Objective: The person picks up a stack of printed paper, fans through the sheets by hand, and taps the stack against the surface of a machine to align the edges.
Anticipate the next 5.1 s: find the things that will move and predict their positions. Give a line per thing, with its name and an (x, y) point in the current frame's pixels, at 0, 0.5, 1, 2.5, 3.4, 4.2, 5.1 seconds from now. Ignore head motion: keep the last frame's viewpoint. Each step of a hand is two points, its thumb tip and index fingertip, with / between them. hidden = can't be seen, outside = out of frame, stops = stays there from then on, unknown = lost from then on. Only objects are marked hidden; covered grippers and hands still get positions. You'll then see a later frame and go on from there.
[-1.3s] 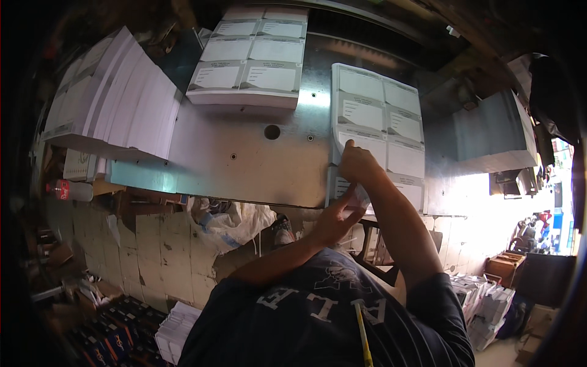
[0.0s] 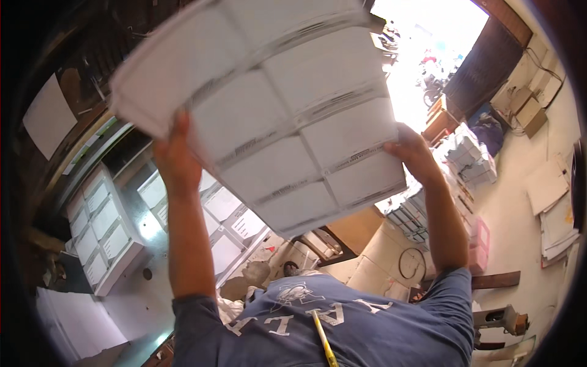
bundle of printed paper sheets: (280, 115) (299, 112) (269, 176) (276, 195) (206, 211) (206, 212) (211, 208)
left hand: (181, 111)/(177, 94) (341, 29)/(351, 25) (136, 94)/(145, 69) (213, 185)/(214, 171) (141, 222)/(165, 203) (144, 208)/(162, 193) (216, 288)/(209, 282)
right hand: (383, 145)/(379, 126) (389, 125)/(392, 91) (355, 195)/(348, 177) (365, 227)/(355, 216) (262, 248)/(259, 242) (263, 241)/(257, 240) (258, 246)/(255, 245)

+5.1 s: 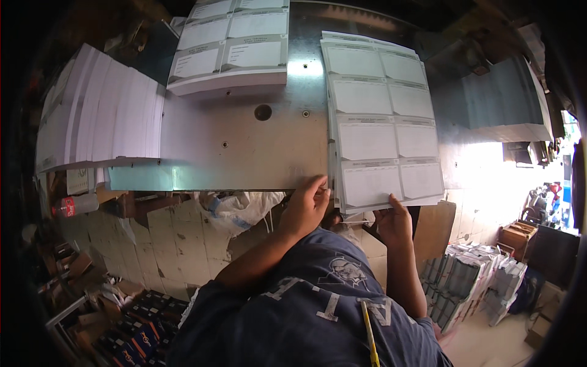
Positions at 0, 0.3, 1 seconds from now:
left hand: (328, 192)/(324, 179) (334, 186)/(328, 168) (366, 209)/(379, 185)
right hand: (395, 194)/(389, 189) (398, 193)/(394, 189) (423, 198)/(425, 196)

